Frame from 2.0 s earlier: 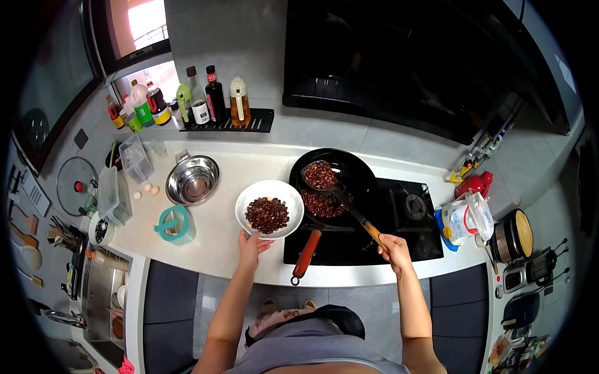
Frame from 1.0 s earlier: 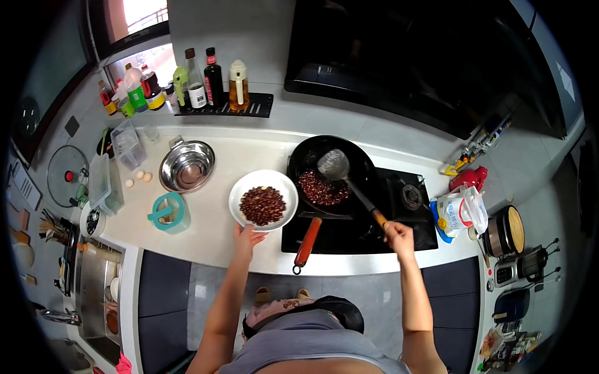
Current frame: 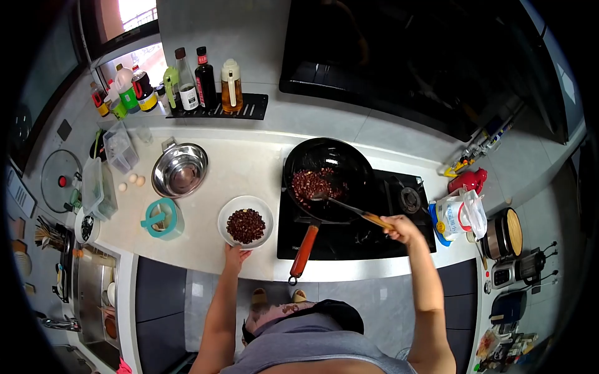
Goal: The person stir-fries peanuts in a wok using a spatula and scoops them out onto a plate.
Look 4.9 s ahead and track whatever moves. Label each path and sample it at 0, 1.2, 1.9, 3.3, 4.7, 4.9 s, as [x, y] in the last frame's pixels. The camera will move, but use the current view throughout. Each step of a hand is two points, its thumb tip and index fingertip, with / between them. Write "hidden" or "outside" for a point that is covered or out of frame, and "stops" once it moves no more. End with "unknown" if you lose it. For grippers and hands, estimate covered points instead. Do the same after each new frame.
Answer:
white plate of peanuts: [245, 223] [246, 220] [254, 207] stops
metal spatula with wooden handle: [350, 208] [331, 208] [301, 223] [372, 214] [315, 211] [296, 222]
left hand: [240, 245]/[235, 235] [239, 243]/[236, 234] [243, 233]/[240, 224] [296, 235]/[285, 231] [250, 233]/[252, 235] [239, 239]/[242, 238]
right hand: [382, 217]/[381, 224] [354, 234]/[350, 238] [338, 259]/[336, 254] [401, 224]/[398, 231] [349, 237]/[343, 243] [330, 240]/[326, 247]

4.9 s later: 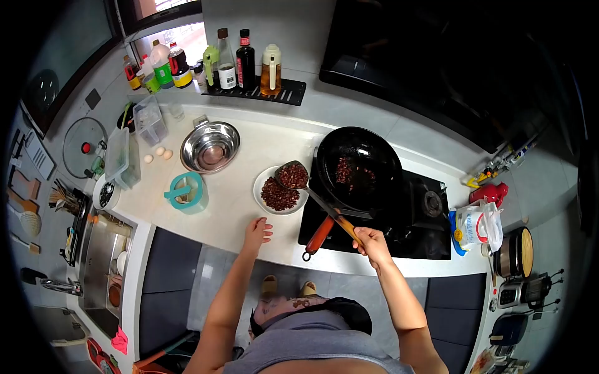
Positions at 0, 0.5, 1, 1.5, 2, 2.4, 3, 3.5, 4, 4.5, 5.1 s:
metal spatula with wooden handle: [325, 207] [316, 205] [390, 206] [394, 203] [387, 210] [370, 185] [373, 177] [338, 194] [319, 201] [365, 206] [404, 191]
left hand: [264, 219]/[266, 219] [263, 220]/[266, 219] [331, 232]/[324, 224] [331, 235]/[327, 227] [331, 235]/[327, 227] [330, 235]/[326, 226] [330, 234]/[327, 229] [275, 220]/[276, 220] [268, 225]/[270, 222] [327, 229]/[322, 228] [328, 235]/[323, 234]
right hand: [356, 228]/[351, 235] [342, 236]/[347, 227] [418, 233]/[412, 233] [430, 222]/[425, 226] [419, 221]/[414, 224] [390, 205]/[385, 211] [388, 203]/[382, 203] [375, 222]/[367, 222] [346, 235]/[349, 224] [394, 240]/[385, 238] [430, 199]/[428, 205]

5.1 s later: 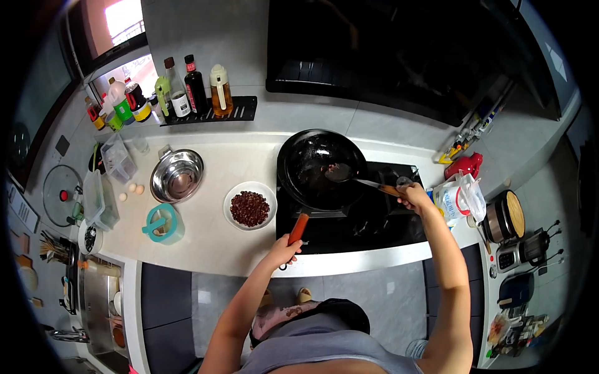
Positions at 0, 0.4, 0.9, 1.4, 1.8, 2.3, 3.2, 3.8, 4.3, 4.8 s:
white plate of peanuts: [250, 206] [250, 206] [250, 206] [250, 206] [250, 206] [250, 206] [250, 206] [250, 206] [250, 206] [237, 205]
metal spatula with wooden handle: [369, 183] [359, 185] [337, 184] [335, 176] [355, 200] [334, 175] [297, 206] [284, 210] [338, 198] [332, 199]
left hand: [301, 242]/[296, 241] [301, 241]/[296, 241] [299, 241]/[295, 241] [299, 241]/[295, 241] [299, 241]/[295, 241] [299, 242]/[295, 240] [246, 241]/[249, 238] [231, 234]/[232, 232] [244, 226]/[239, 217] [226, 224]/[230, 220]
right hand: [397, 186]/[396, 193] [392, 195]/[389, 201] [364, 199]/[359, 204] [358, 199]/[351, 199] [390, 208]/[388, 213] [362, 192]/[361, 200] [339, 224]/[333, 229] [319, 234]/[317, 232] [361, 235]/[363, 229] [346, 238]/[346, 224]

